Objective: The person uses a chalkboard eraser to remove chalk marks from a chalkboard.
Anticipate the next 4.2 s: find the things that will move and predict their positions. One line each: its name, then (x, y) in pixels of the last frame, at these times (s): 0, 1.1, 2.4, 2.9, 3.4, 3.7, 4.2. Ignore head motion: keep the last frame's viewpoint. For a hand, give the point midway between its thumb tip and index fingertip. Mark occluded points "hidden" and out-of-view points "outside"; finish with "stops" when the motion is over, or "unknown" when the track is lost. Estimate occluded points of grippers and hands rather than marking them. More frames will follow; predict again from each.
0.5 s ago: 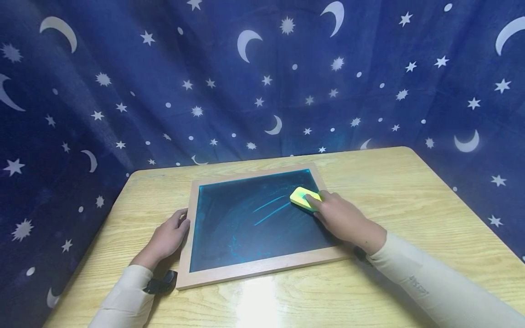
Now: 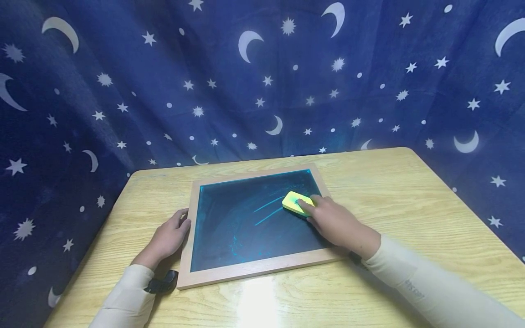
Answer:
yellow chalkboard eraser: (299, 203) (277, 233) (293, 209) (304, 201) (303, 201) (298, 203) (287, 208)
right hand: (305, 212) (285, 243) (300, 218) (311, 208) (311, 208) (306, 210) (293, 217)

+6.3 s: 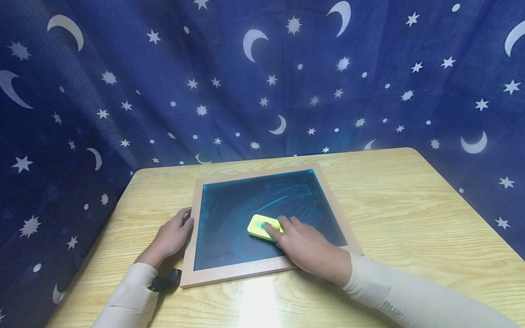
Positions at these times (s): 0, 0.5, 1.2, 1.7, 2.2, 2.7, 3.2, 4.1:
yellow chalkboard eraser: (266, 228) (278, 216) (290, 205) (302, 196) (307, 194) (300, 195) (287, 202) (270, 227)
right hand: (273, 234) (284, 222) (297, 213) (310, 203) (314, 199) (307, 201) (293, 210) (277, 235)

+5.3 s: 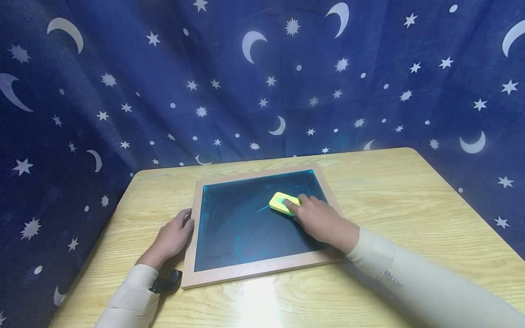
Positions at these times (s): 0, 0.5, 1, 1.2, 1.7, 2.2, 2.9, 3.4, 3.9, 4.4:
yellow chalkboard eraser: (285, 204) (303, 191) (301, 192) (297, 192) (280, 204) (263, 228) (260, 229) (270, 212) (286, 199) (297, 195)
right hand: (292, 212) (309, 199) (307, 198) (303, 200) (287, 212) (271, 233) (269, 232) (275, 218) (292, 207) (304, 202)

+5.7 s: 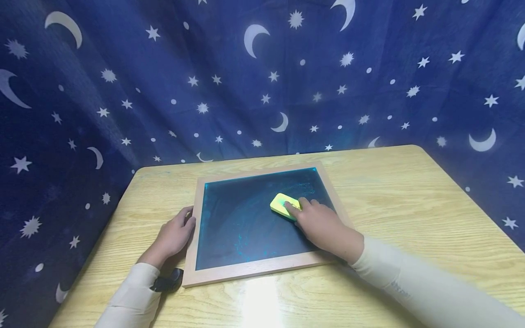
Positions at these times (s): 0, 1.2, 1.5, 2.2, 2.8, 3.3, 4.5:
yellow chalkboard eraser: (286, 206) (280, 218) (296, 212) (301, 203) (335, 182) (352, 180) (354, 190)
right hand: (293, 214) (288, 224) (302, 222) (306, 211) (341, 184) (361, 181) (361, 194)

